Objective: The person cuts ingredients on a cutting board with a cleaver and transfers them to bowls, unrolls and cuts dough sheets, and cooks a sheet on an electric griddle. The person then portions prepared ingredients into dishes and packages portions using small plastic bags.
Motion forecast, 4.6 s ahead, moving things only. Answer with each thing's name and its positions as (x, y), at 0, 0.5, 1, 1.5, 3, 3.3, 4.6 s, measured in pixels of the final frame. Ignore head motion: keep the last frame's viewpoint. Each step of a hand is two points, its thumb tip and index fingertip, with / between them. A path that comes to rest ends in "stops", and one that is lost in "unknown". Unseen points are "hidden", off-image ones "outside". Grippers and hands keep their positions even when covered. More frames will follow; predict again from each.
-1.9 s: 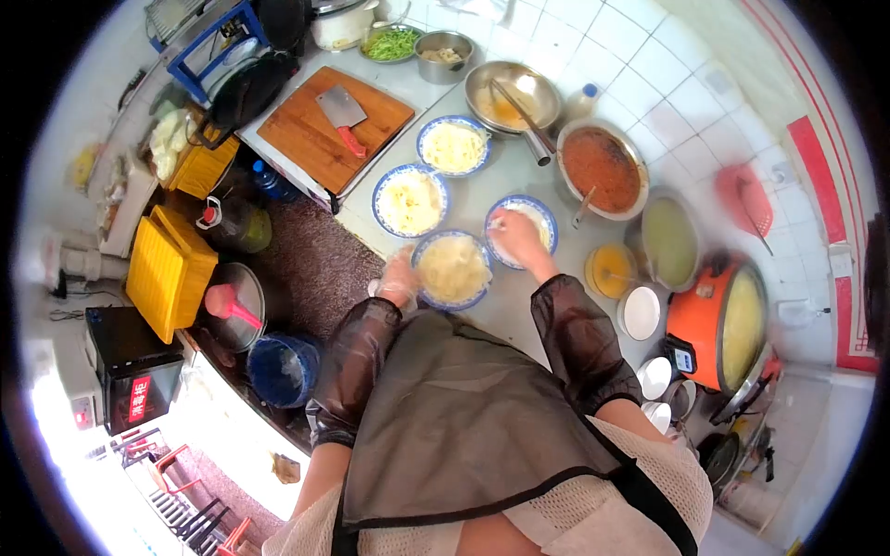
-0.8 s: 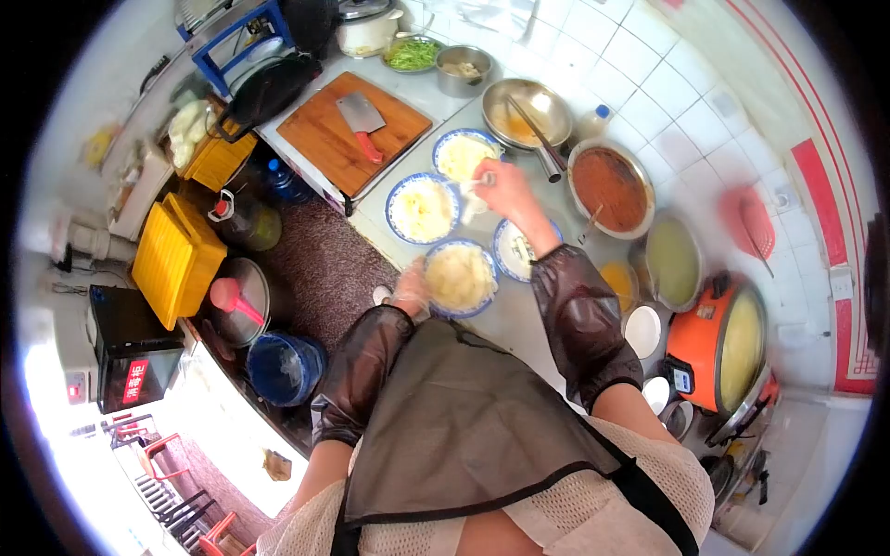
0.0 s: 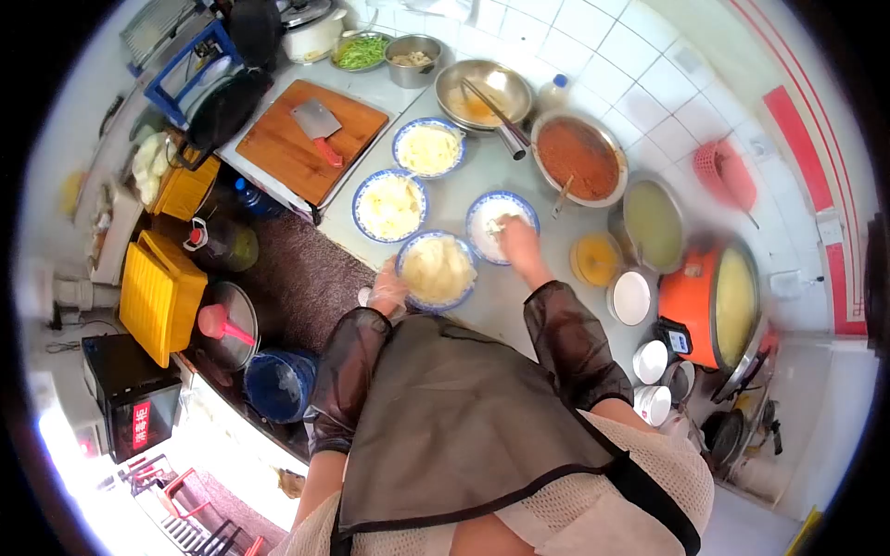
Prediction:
blue-rimmed bowl of noodles: (437, 271) (437, 270) (436, 270) (436, 269) (435, 270) (432, 270) (413, 247)
pinch of white noodle strips: (496, 225) (507, 214) (490, 182) hidden (495, 241) hidden (321, 141)
left hand: (417, 276)/(405, 256) (415, 278)/(405, 262) (415, 277)/(401, 259) (413, 276)/(396, 259) (410, 278)/(393, 258) (408, 275)/(395, 257) (187, 239)/(187, 239)
right hand: (500, 233)/(500, 223) (514, 218)/(511, 210) (496, 186)/(496, 179) (460, 142)/(457, 130) (503, 230)/(503, 228) (492, 237)/(490, 225) (331, 136)/(329, 129)

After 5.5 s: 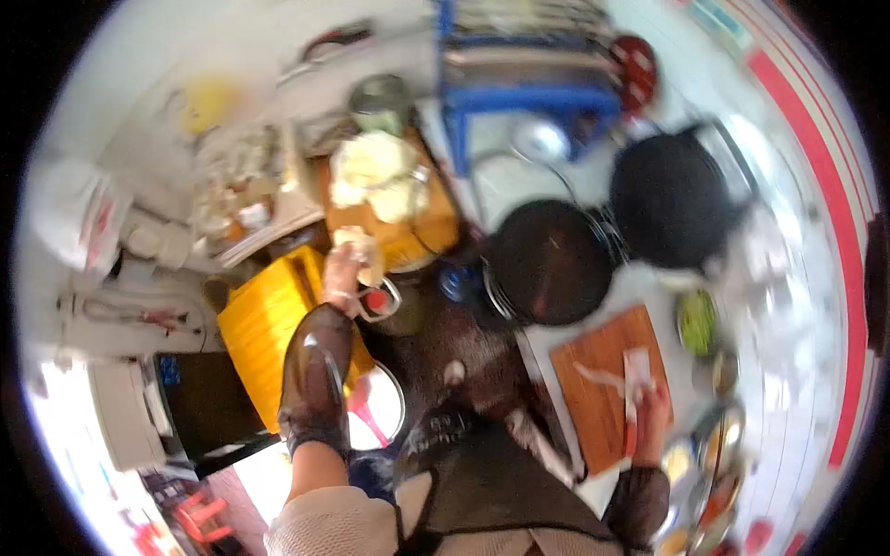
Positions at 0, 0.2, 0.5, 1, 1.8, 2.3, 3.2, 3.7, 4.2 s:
pale dough sheet in clear bag: (359, 256) (445, 306) (587, 402) (608, 396) (613, 416) (597, 403) (608, 414) (587, 406) (596, 413)
pinch of white noodle strips: (606, 379) (642, 410) (654, 425) hidden hidden hidden hidden hidden hidden
left hand: (358, 253)/(355, 241) (453, 326)/(452, 315) (607, 413)/(610, 403) (626, 416)/(621, 414) (624, 450)/(624, 439) (627, 426)/(622, 415) (634, 438)/(633, 431) (621, 412)/(614, 407) (636, 429)/(640, 418)
right hand: (646, 387)/(649, 382) (652, 413)/(654, 406) (651, 425)/(654, 417) (661, 426)/(660, 420) (686, 456)/(685, 443) (612, 431)/(616, 408) (654, 441)/(656, 431) (636, 420)/(635, 419) (641, 426)/(642, 420)

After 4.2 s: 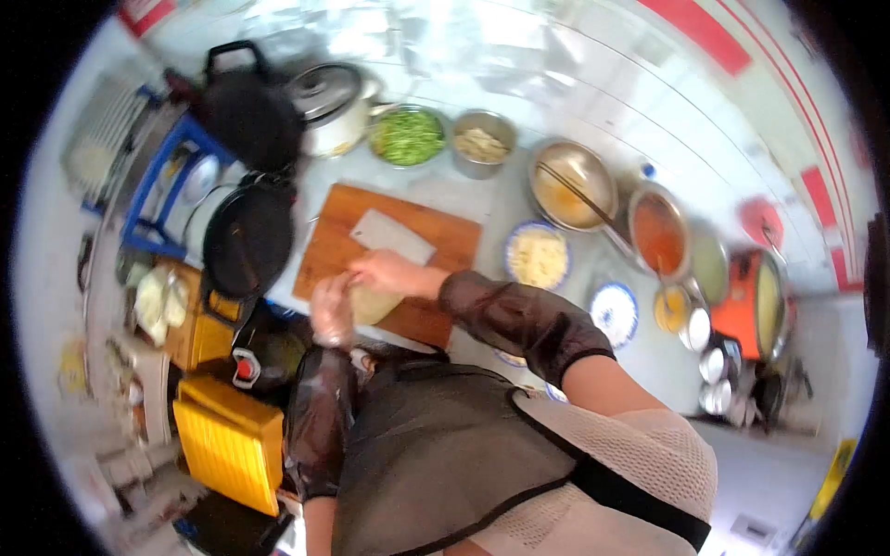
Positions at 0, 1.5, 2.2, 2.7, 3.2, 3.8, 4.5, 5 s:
blue-rimmed bowl of noodles: (556, 392) (556, 392) (581, 370) (490, 292) (445, 229) stops
blue-rimmed bowl of noodles: (510, 357) (510, 357) (530, 330) (376, 295) (343, 256) stops
blue-rimmed bowl of noodles: (537, 257) (537, 257) (537, 257) (537, 257) (537, 257) (499, 299) (406, 294) (404, 292)
pale dough sheet in clear bag: (373, 299) (366, 299) (360, 202) stops
left hand: (356, 288)/(351, 277) (364, 280)/(361, 276) (488, 345)/(498, 336) (360, 329)/(360, 319) (357, 320)/(368, 315) (414, 320)/(422, 320) (195, 335)/(197, 328) (118, 309)/(115, 314)
right hand: (363, 281)/(361, 275) (373, 290)/(377, 282) (570, 395)/(580, 383) (505, 320)/(508, 301) (525, 313)/(524, 310) (520, 324)/(522, 303) (431, 316)/(434, 298) (217, 301)/(219, 289)

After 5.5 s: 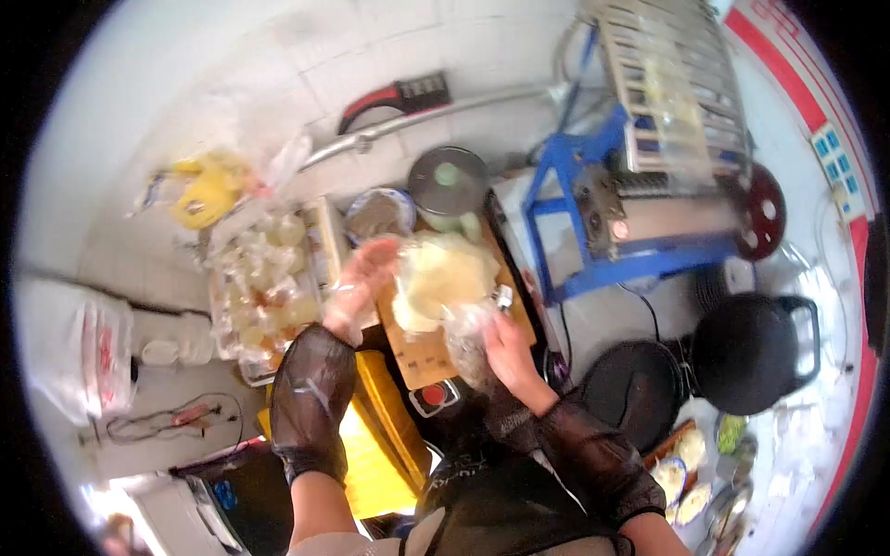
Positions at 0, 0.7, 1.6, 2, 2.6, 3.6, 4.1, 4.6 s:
blue-rimmed bowl of noodles: (693, 503) (693, 503) (693, 503) (690, 511) (685, 534) stops
blue-rimmed bowl of noodles: (654, 525) (654, 525) (654, 525) (654, 525) (652, 523) (707, 498) stops
cleaver with red handle: (668, 491) (668, 491) (668, 491) (668, 491) (668, 491) (668, 491) (667, 504) (687, 514)
small clear bag of brown pieces: (470, 347) (674, 426) (715, 466) stops
gray-brown food slab: (375, 218) (392, 221) (680, 509) (684, 528) (667, 527) (646, 547) (644, 536) (669, 530)
clear plastic wrapper: (375, 218) (391, 221) (675, 502) (681, 522) (660, 517) (642, 544) (638, 531) (667, 527)
left hand: (402, 276)/(404, 249) (393, 223)/(391, 215) (672, 507)/(677, 502) (685, 517)/(683, 512) (665, 520)/(662, 517) (646, 531)/(643, 528) (649, 516)/(646, 513) (659, 526)/(663, 512)
right hand: (481, 326)/(476, 312) (705, 441)/(697, 435) (725, 500)/(730, 498) (684, 531)/(687, 525) (647, 538)/(651, 532) (682, 520)/(688, 516) (665, 533)/(674, 526) (681, 543)/(677, 542)

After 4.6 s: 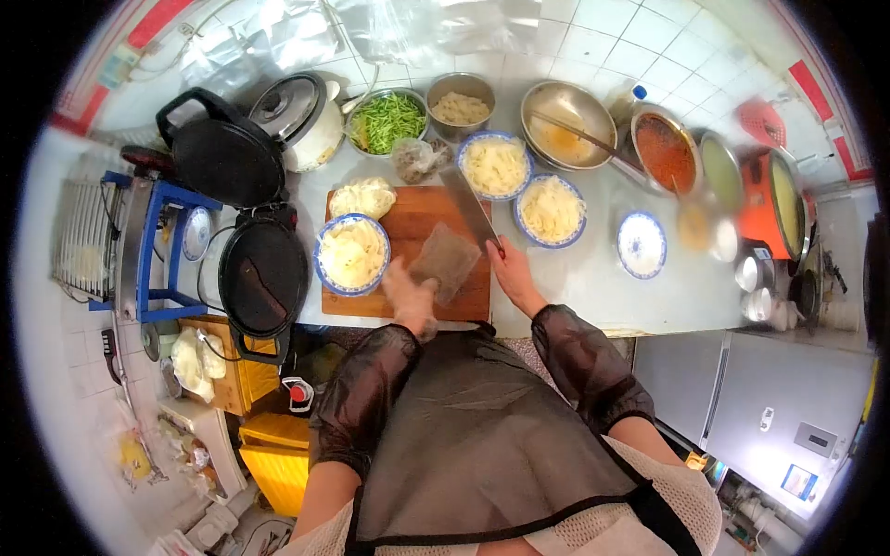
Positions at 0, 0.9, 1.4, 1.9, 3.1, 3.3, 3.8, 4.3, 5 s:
blue-rimmed bowl with plastic liner: (641, 245) (641, 245) (641, 245) (641, 245) (641, 245) (656, 231) (603, 270) (591, 274) (591, 274)
cleaver with red handle: (473, 213) (470, 247) (415, 203) (431, 221) stops
gray-brown food slab: (444, 261) (452, 273) (448, 287) (465, 279) (669, 228) (669, 228) (620, 260) (594, 272) (594, 272)
clear plastic wrapper: (444, 261) (453, 273) (448, 287) (465, 278) (641, 263) (667, 281) (635, 285) (512, 271) (438, 277)
left hand: (430, 274)/(413, 262) (453, 291)/(435, 266) (456, 294)/(438, 268) (459, 299)/(449, 274) (635, 237)/(625, 243) (646, 220)/(640, 229) (591, 274)/(591, 271) (499, 268)/(512, 269) (419, 280)/(418, 273)
right hand: (490, 245)/(495, 247) (482, 277)/(484, 280) (430, 225)/(438, 222) (467, 258)/(462, 253) (641, 277)/(637, 279) (655, 299)/(651, 302) (635, 314)/(634, 307) (534, 290)/(532, 284) (504, 257)/(508, 250)

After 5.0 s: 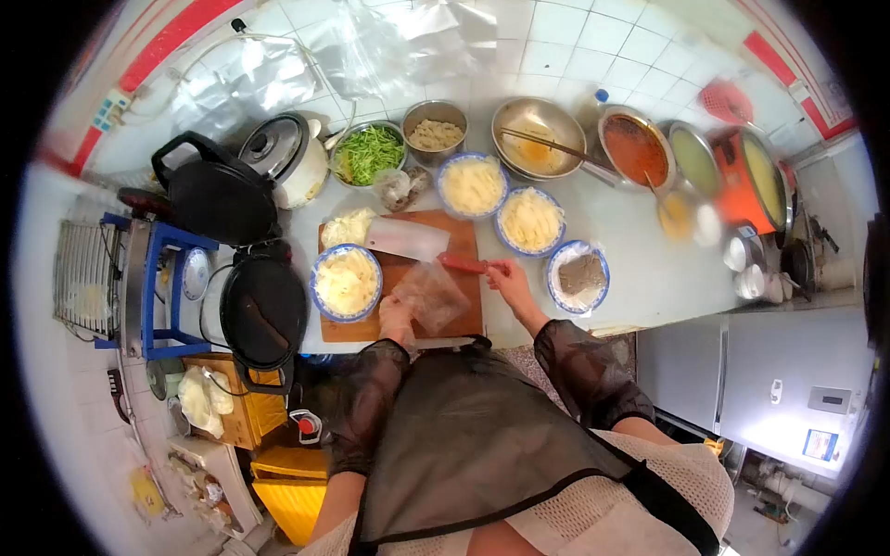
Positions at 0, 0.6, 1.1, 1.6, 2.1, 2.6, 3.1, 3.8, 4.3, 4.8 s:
blue-rimmed bowl of noodles: (530, 221) (530, 221) (530, 221) (530, 221) (529, 225) (522, 238) stops
blue-rimmed bowl with plastic liner: (576, 277) (576, 277) (576, 277) (576, 277) (585, 270) (601, 270) (646, 285) (656, 281) (699, 285) (699, 285)
gray-brown food slab: (580, 274) (580, 274) (580, 274) (580, 274) (587, 266) (597, 266) (636, 281) (638, 283) (668, 272) (668, 272)
clear plastic wrapper: (430, 296) (415, 237) (551, 382) hidden hidden hidden hidden hidden hidden hidden
left hand: (412, 300)/(411, 294) (390, 284)/(386, 274) (486, 278)/(485, 267) (507, 276)/(508, 269) (511, 263)/(507, 253) (570, 295)/(570, 286) (599, 298)/(595, 290) (596, 281)/(584, 281) (622, 311)/(615, 308) (609, 292)/(601, 285)
right hand: (490, 269)/(492, 263) (434, 263)/(432, 249) (538, 388)/(548, 382) (519, 476)/(520, 479) (588, 298)/(588, 291) (621, 287)/(622, 280) (642, 251)/(637, 250) (654, 261)/(650, 258) (667, 244)/(662, 247) (680, 224)/(675, 225)

